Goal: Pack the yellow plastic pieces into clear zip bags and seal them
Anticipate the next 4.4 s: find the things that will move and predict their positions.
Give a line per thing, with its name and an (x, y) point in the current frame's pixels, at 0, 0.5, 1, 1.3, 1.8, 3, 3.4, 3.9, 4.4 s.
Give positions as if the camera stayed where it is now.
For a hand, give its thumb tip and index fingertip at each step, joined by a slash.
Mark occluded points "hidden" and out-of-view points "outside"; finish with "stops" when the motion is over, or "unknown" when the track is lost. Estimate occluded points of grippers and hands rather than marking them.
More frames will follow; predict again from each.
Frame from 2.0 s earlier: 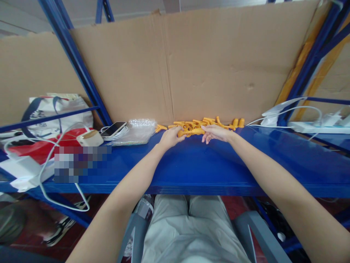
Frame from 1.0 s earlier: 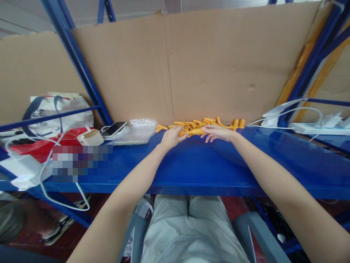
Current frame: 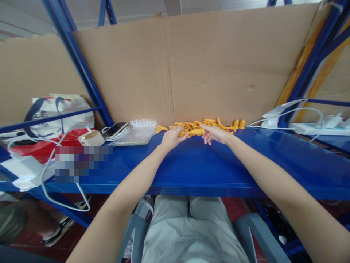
yellow plastic handle with socket: (195, 132) (194, 132) (214, 112) (218, 113) (218, 115) (210, 121) stops
left hand: (186, 135)/(183, 131) (185, 134)/(183, 129) (163, 135)/(160, 130) (163, 136)/(158, 133) (161, 135)/(161, 134) (165, 133)/(166, 135) (157, 138)/(156, 135) stops
right hand: (198, 124)/(200, 135) (199, 126)/(199, 131) (215, 111)/(219, 113) (217, 116)/(222, 114) (218, 120)/(221, 116) (211, 127)/(212, 117) stops

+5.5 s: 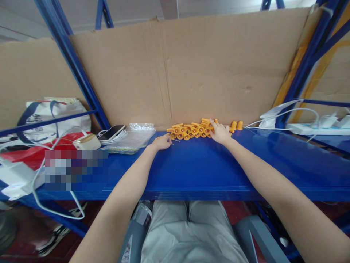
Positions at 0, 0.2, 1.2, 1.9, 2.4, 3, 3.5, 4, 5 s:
yellow plastic handle with screw: (169, 138) (169, 139) (161, 142) (161, 142) (161, 141) (168, 140) (172, 138) (170, 139) (175, 137)
yellow plastic socket cap: (234, 125) (234, 125) (234, 125) (235, 129) (235, 134) (235, 134) (235, 134) (235, 134) (230, 138)
left hand: (169, 142)/(171, 144) (170, 142)/(171, 145) (175, 142)/(176, 145) (175, 142)/(176, 145) (175, 143)/(176, 146) (176, 143)/(176, 146) (174, 141)/(174, 144) (161, 146)/(165, 143) (172, 141)/(172, 138)

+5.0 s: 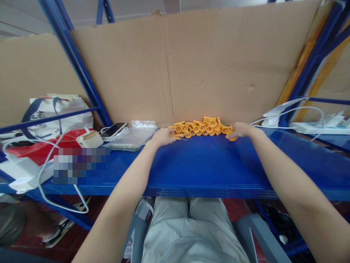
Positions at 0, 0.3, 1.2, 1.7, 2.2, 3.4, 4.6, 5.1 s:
yellow plastic handle with screw: (177, 135) (180, 135) (182, 135) (184, 135) stops
yellow plastic socket cap: (232, 136) (210, 134) (205, 132) (199, 134) stops
left hand: (174, 138)/(173, 135) (179, 139)/(179, 136) (180, 139)/(180, 136) (185, 139)/(183, 134) (184, 140)/(183, 135) (184, 139)/(183, 132) (185, 138)/(183, 132) (185, 136)/(182, 132)
right hand: (227, 138)/(230, 135) (210, 137)/(207, 134) (202, 136)/(198, 132) (198, 136)/(192, 131) (203, 137)/(198, 131) (199, 131)/(197, 132) (198, 128)/(202, 135) (199, 131)/(201, 133)

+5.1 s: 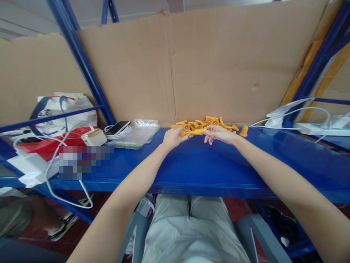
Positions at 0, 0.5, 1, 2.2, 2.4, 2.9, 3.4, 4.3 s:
yellow plastic handle with screw: (187, 133) (187, 133) (188, 132) (188, 131) (188, 131) (188, 132) (188, 132) (229, 117)
yellow plastic socket cap: (200, 131) (201, 131) (201, 131) (202, 130) (201, 130) (201, 131) (201, 131) (238, 120)
left hand: (188, 135)/(184, 131) (188, 135)/(184, 131) (188, 134)/(185, 129) (188, 134)/(185, 129) (188, 134)/(185, 129) (189, 134)/(185, 130) (189, 134)/(185, 130) (179, 140)/(184, 138)
right hand: (202, 130)/(203, 132) (201, 132)/(202, 132) (202, 124)/(205, 136) (201, 123)/(203, 134) (202, 124)/(202, 132) (202, 124)/(203, 133) (201, 125)/(204, 132) (233, 122)/(238, 118)

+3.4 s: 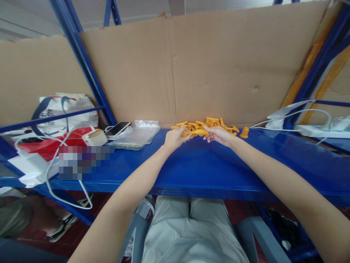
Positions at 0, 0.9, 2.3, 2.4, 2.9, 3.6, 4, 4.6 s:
yellow plastic handle with screw: (189, 133) (230, 119) (224, 122) stops
yellow plastic handle with screw: hidden hidden (179, 141) (179, 141) (181, 141) (186, 136) stops
yellow plastic socket cap: (202, 132) (239, 122) (230, 128) stops
yellow plastic socket cap: (245, 132) hidden hidden hidden hidden (209, 131) (206, 133) (200, 134)
left hand: (190, 135)/(186, 131) (179, 141)/(185, 139) (177, 142)/(179, 137) (176, 142)/(178, 136) (175, 143)/(176, 144) (182, 140)/(181, 136) (182, 140)/(181, 135) (184, 140)/(185, 134)
right hand: (202, 127)/(204, 133) (234, 123)/(238, 119) unknown

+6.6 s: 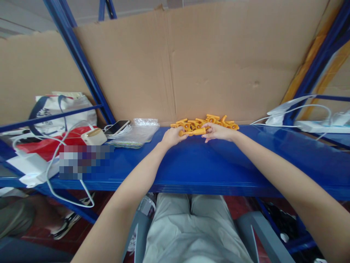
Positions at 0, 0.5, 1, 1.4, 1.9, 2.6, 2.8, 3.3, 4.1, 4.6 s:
yellow plastic handle with screw: (186, 133) (187, 132) (188, 131) (189, 131) (189, 131) (189, 131) (189, 130) (209, 108) hidden hidden
yellow plastic socket cap: (200, 131) (200, 131) (200, 130) (202, 130) (201, 130) (203, 130) (203, 130) (222, 111) (220, 121) (220, 122)
left hand: (187, 135)/(183, 132) (188, 135)/(183, 132) (189, 134)/(184, 130) (190, 134)/(186, 128) (189, 133)/(185, 129) (191, 134)/(186, 129) (190, 133)/(186, 129) (185, 131)/(184, 119) (181, 132)/(182, 128) (159, 134)/(154, 130)
right hand: (201, 134)/(197, 131) (201, 125)/(204, 137) (201, 130)/(203, 131) (202, 123)/(203, 135) (201, 128)/(203, 134) (202, 123)/(203, 133) (203, 122)/(204, 131) (218, 111)/(218, 112) (216, 124)/(222, 113) (216, 126)/(220, 113)

